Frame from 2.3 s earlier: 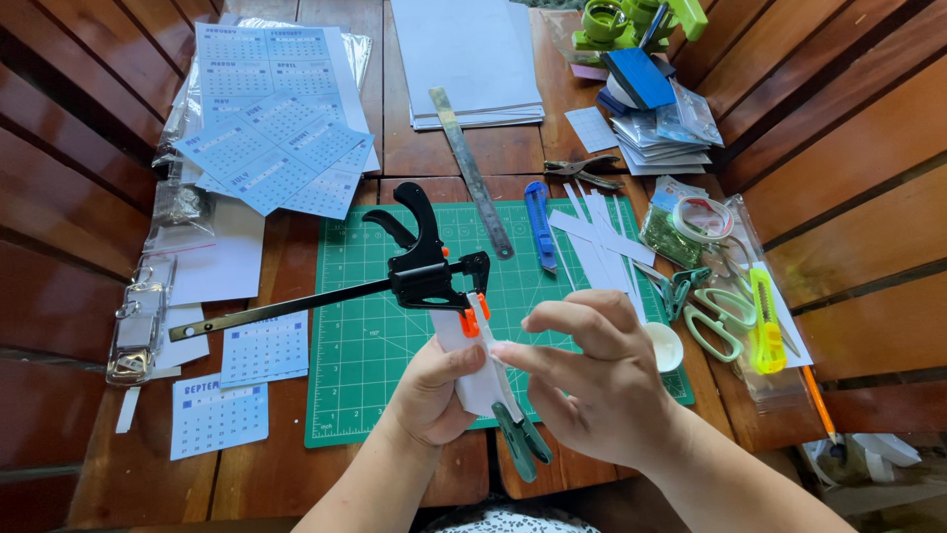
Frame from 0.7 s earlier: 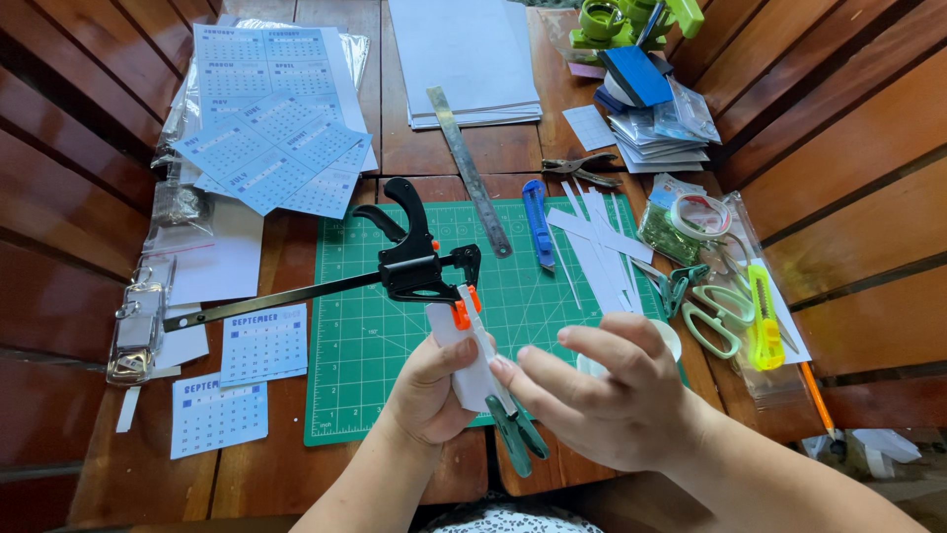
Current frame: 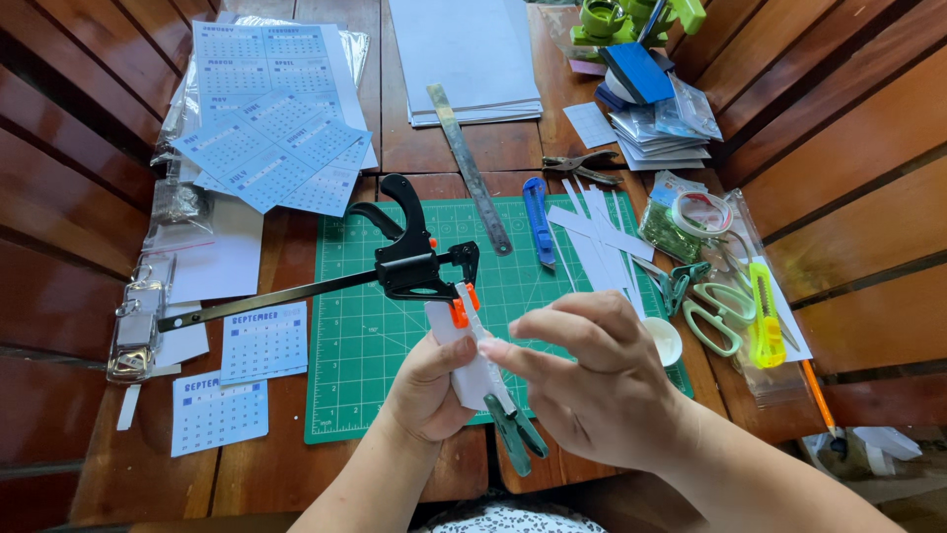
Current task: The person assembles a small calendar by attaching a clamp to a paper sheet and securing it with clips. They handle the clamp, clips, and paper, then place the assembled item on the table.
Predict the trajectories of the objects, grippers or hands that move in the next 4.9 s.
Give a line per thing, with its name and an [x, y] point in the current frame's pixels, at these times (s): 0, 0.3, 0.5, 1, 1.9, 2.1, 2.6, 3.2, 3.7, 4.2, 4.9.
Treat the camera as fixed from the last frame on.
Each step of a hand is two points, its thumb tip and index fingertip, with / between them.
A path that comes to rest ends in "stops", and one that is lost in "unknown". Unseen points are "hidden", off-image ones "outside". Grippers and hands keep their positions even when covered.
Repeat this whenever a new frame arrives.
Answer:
calendar page stack with black bar clamp and green clip: [471, 348] [468, 349] [465, 350] [463, 347] [465, 331] [461, 325] stops
left hand: [468, 339]/[485, 322] [466, 341]/[484, 347] [464, 340]/[479, 342] [461, 338]/[473, 338] [464, 319]/[475, 296] [460, 310]/[473, 277] [463, 301]/[475, 275] [467, 307]/[484, 277] [468, 310]/[480, 287] [468, 309]/[477, 293] [464, 306]/[470, 290]
right hand: [534, 372]/[489, 352] [526, 373]/[488, 364] [526, 380]/[495, 373] [532, 406]/[502, 400] [505, 285]/[461, 264] [498, 293]/[466, 279] [503, 278]/[458, 250] [505, 290]/[476, 274] [517, 314]/[476, 296] [520, 321]/[481, 308] [526, 345]/[494, 344]

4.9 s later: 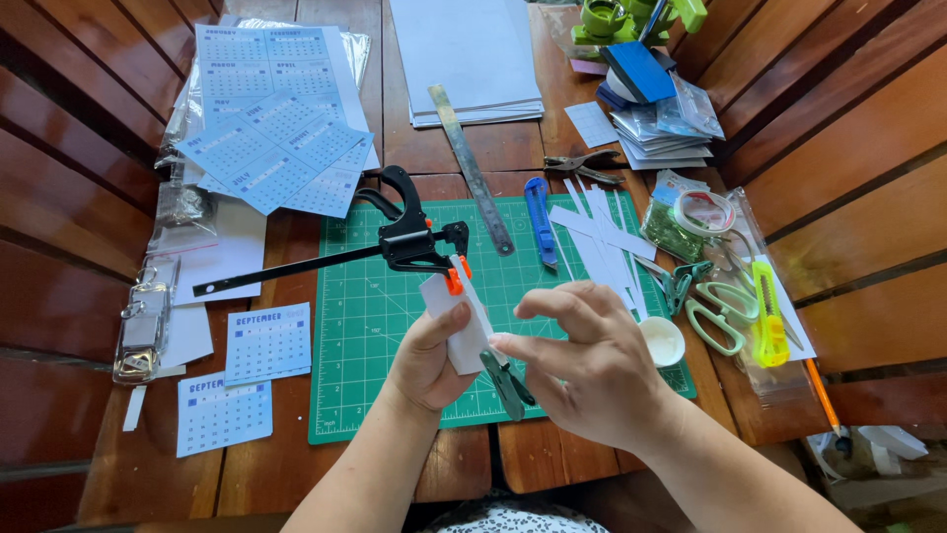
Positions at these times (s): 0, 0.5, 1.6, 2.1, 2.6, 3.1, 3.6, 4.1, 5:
calendar page stack with black bar clamp and green clip: [463, 321] [460, 319] [451, 339] [452, 339] [463, 337] [466, 332] [469, 335] stops
left hand: [465, 307]/[471, 290] [461, 306]/[467, 296] [451, 330]/[452, 314] [456, 330]/[459, 309] [469, 324]/[470, 302] [482, 319]/[476, 296] [480, 324]/[478, 300] [484, 324]/[479, 300] [489, 324]/[484, 301]
right hand: [526, 346]/[495, 346] [537, 361]/[507, 365] [587, 388]/[616, 363] [597, 384]/[623, 359] [707, 331]/[657, 324] [518, 299]/[484, 274] [509, 295]/[474, 280] [510, 293]/[477, 278] [514, 297]/[483, 283]

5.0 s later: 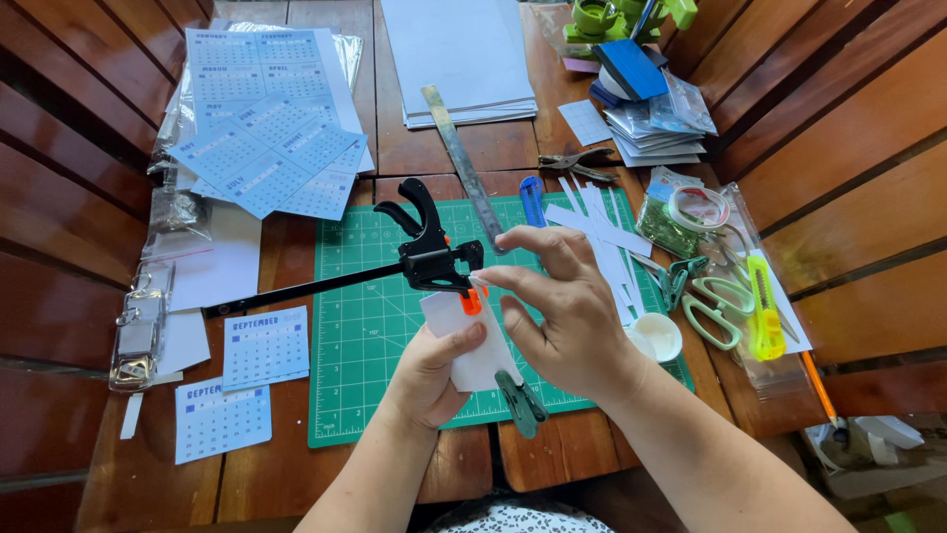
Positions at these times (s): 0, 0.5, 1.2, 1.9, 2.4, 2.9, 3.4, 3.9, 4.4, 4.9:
right hand: [512, 297]/[481, 283] [523, 290]/[491, 285] [527, 294]/[487, 282] [523, 297]/[492, 291] [527, 303]/[493, 298] [530, 320]/[493, 318] [537, 335]/[507, 347] [533, 298]/[478, 287] [531, 295]/[481, 274] [531, 297]/[480, 276]

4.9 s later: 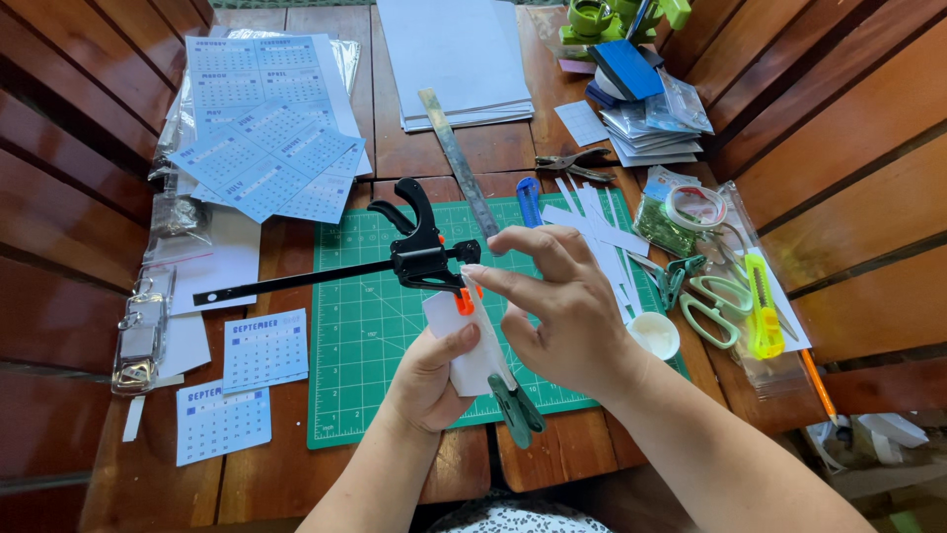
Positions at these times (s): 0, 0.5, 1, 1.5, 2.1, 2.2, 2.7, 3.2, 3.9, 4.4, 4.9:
left hand: [481, 324]/[477, 304] [471, 326]/[469, 309] [458, 321]/[470, 311] [463, 326]/[477, 314] [463, 332]/[473, 339] [462, 330]/[469, 341] [459, 330]/[473, 334] [460, 330]/[475, 333] [464, 331]/[478, 326] [459, 326]/[479, 323] [458, 321]/[469, 319]
right hand: [524, 297]/[472, 277] [527, 334]/[483, 328] [536, 331]/[491, 332] [523, 345]/[488, 344] [512, 383]/[491, 377] [513, 379]/[493, 379] [527, 387]/[498, 392] [536, 374]/[495, 396] [522, 343]/[484, 367] [512, 337]/[477, 349] [538, 335]/[524, 301]

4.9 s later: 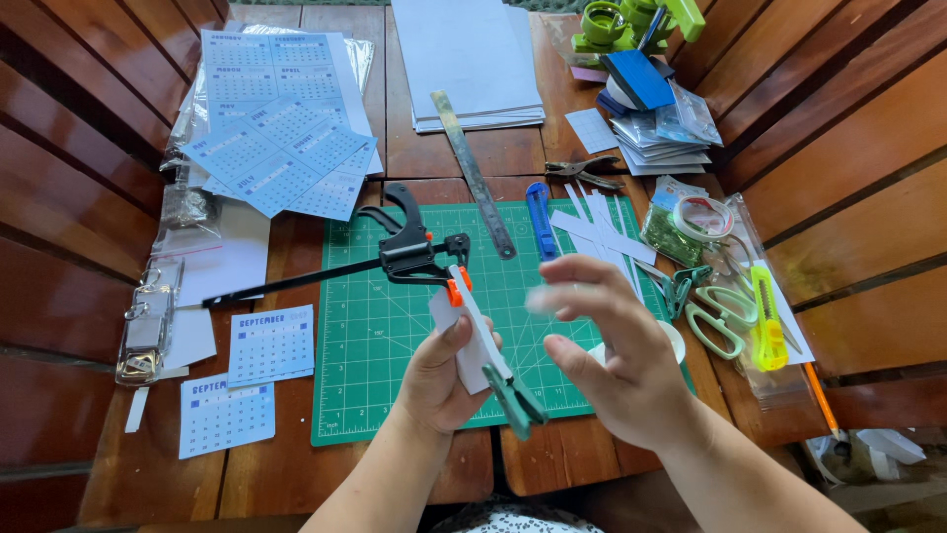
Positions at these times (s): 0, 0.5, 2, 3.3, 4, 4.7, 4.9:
calendar page stack with black bar clamp and green clip: [471, 336] [476, 321] [467, 425] [428, 350] [425, 371] [436, 377] [436, 377]
left hand: [466, 322]/[477, 321] [466, 314]/[480, 319] [476, 436]/[502, 410] [426, 325]/[425, 315] [403, 322]/[423, 322] [418, 328]/[443, 321] [418, 328]/[443, 319]
right hand: [551, 339]/[539, 304] [491, 342]/[516, 274] [499, 485]/[464, 504] [449, 361]/[498, 270] [481, 367]/[448, 320] [460, 357]/[436, 321] [454, 362]/[434, 324]

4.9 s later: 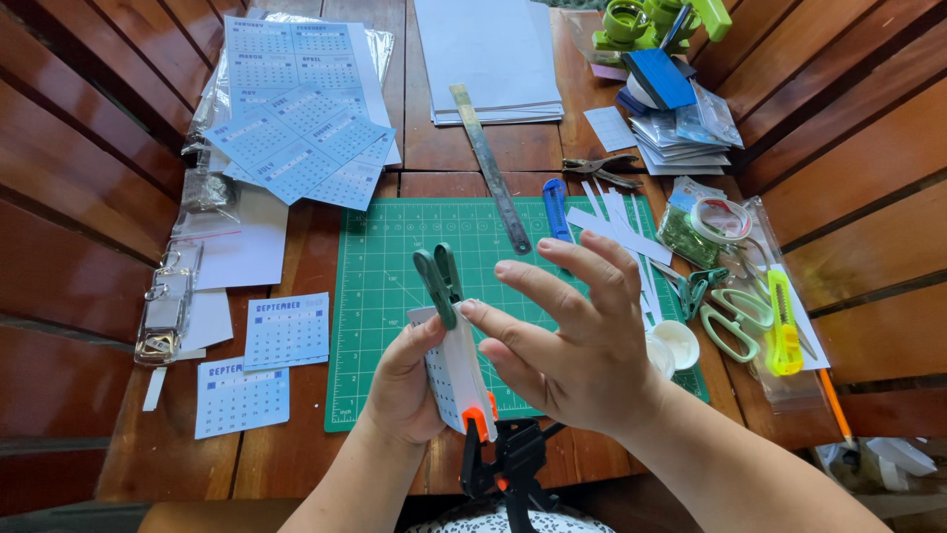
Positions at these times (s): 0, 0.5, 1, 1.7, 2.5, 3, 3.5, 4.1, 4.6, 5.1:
calendar page stack with black bar clamp and green clip: [456, 367] [458, 367] [461, 367] [463, 365] [461, 364] [463, 367] [466, 367] [465, 363] [462, 355] [428, 327]
left hand: [440, 318]/[464, 310] [442, 317]/[466, 311] [447, 317]/[471, 313] [447, 317]/[473, 312] [447, 316]/[471, 312] [448, 318]/[471, 314] [450, 321]/[476, 315] [446, 315]/[466, 314] [442, 309]/[462, 309] [395, 292]/[415, 290]
right hand: [485, 349]/[464, 312] [493, 340]/[475, 311] [496, 332]/[475, 308] [516, 312]/[470, 297] [518, 326]/[474, 305] [526, 318]/[479, 301] [521, 315]/[478, 302] [521, 338]/[483, 342] [521, 358]/[481, 351] [538, 422]/[588, 313]

